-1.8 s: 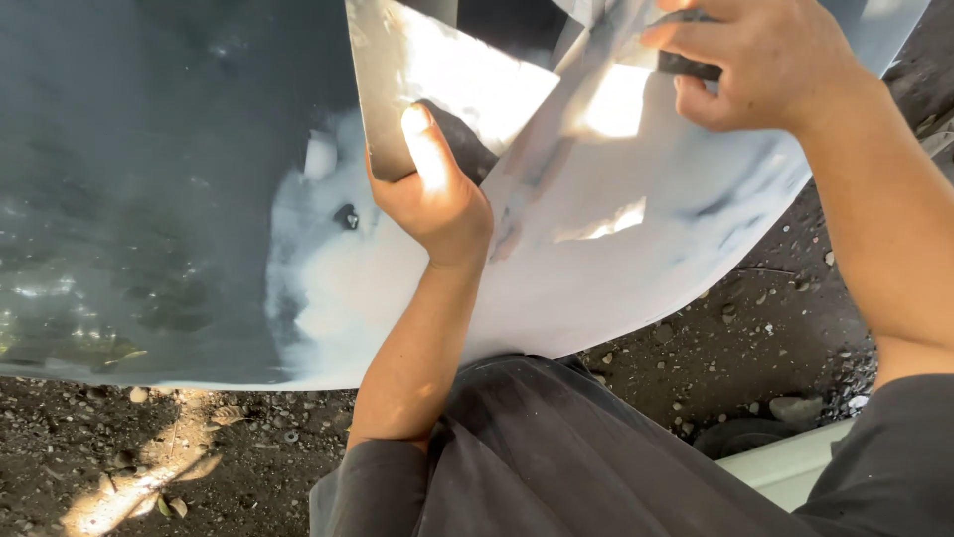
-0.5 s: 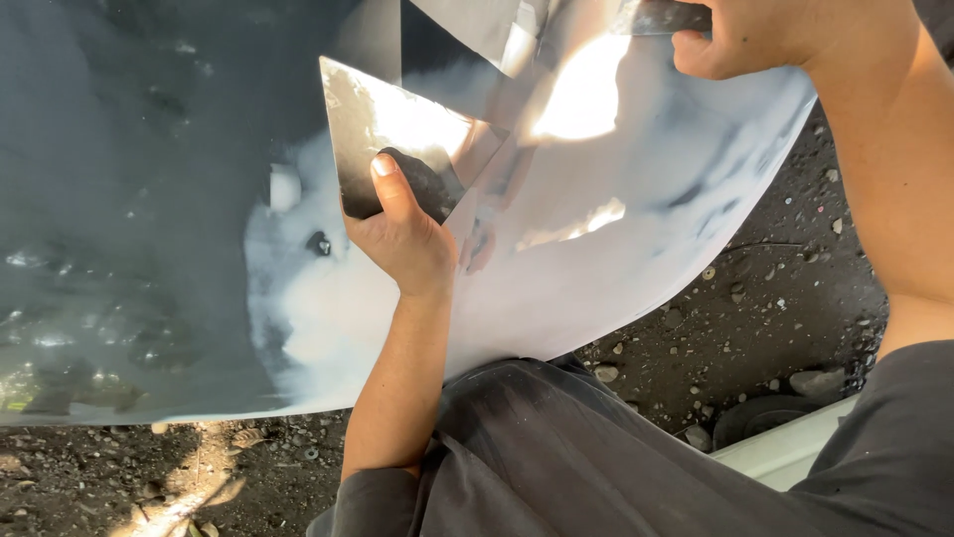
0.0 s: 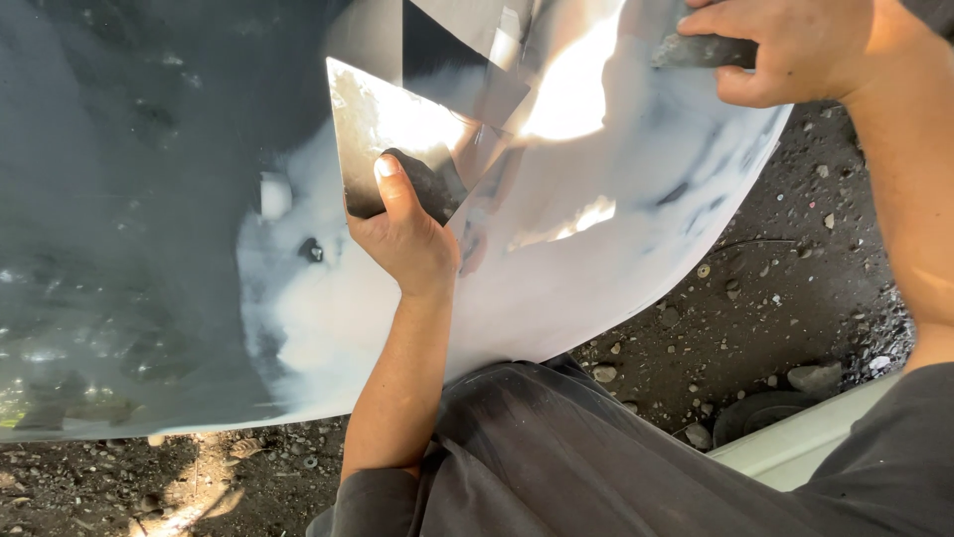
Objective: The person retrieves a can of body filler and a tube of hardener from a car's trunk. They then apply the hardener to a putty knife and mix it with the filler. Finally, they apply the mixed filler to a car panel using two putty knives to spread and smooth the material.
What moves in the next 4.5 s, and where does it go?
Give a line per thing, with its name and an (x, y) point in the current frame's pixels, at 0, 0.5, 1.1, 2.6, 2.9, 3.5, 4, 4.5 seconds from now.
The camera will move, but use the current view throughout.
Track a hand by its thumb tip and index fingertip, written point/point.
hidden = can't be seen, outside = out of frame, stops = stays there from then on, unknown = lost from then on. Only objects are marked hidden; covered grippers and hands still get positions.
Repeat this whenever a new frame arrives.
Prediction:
wide metal putty knife with pink filler: (405, 137) (408, 139) (499, 234) (642, 235) (623, 234) stops
smaller metal putty knife: (690, 45) (657, 5) (576, 179) (781, 184) (775, 166) (778, 159) (818, 170) (798, 124)
left hand: (385, 163)/(392, 152) (392, 164)/(398, 153) (503, 271)/(491, 249) (637, 249)/(614, 227) (616, 247)/(591, 228) (618, 251)/(592, 232) (624, 251)/(603, 230) (620, 253)/(595, 231)
right hand: (718, 66)/(699, 25) (665, 41)/(668, 37) (577, 284)/(546, 253) (780, 227)/(775, 213) (763, 202)/(758, 200) (768, 200)/(760, 199) (819, 212)/(801, 198) (797, 162)/(784, 159)

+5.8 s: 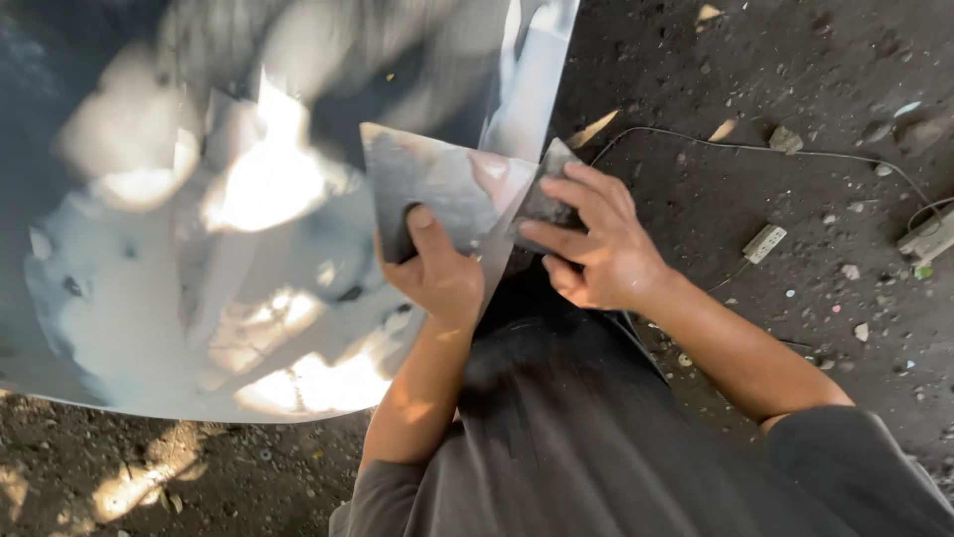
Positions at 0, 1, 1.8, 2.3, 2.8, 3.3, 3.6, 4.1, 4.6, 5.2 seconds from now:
wide metal putty knife with pink filler: (441, 186) (438, 167) (460, 143) (422, 167) (435, 165) (436, 167) (436, 167) (434, 163) (435, 165) (534, 157)
smaller metal putty knife: (549, 197) (539, 22) (580, 71) (563, 53) (558, 51) (550, 14) (557, 17) (631, 35) (602, 25) (626, 123)
left hand: (420, 210)/(427, 198) (420, 187)/(410, 167) (447, 168)/(449, 162) (404, 190)/(397, 173) (419, 187)/(417, 170) (420, 187)/(421, 172) (420, 187)/(420, 172) (421, 182)/(417, 163) (423, 185)/(416, 165) (506, 147)/(502, 118)
right hand: (556, 255)/(535, 226) (559, 75)/(527, 59) (594, 140)/(560, 101) (572, 123)/(543, 95) (570, 113)/(540, 90) (572, 68)/(547, 33) (570, 67)/(543, 38) (649, 89)/(620, 58) (616, 74)/(594, 54) (668, 174)/(639, 137)

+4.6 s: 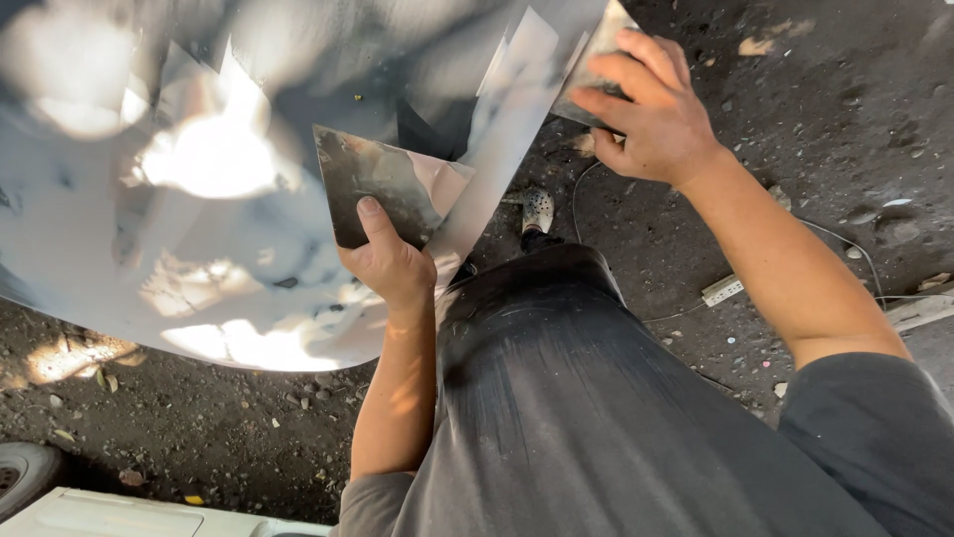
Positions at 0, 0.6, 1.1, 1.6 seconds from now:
wide metal putty knife with pink filler: (385, 182) (480, 208) outside outside
smaller metal putty knife: (599, 75) (575, 205) (715, 58) outside
left hand: (365, 202)/(366, 176) (453, 193)/(460, 158) (647, 25)/outside outside
right hand: (601, 126)/(582, 103) (599, 264)/(580, 224) (709, 143)/(700, 100) outside

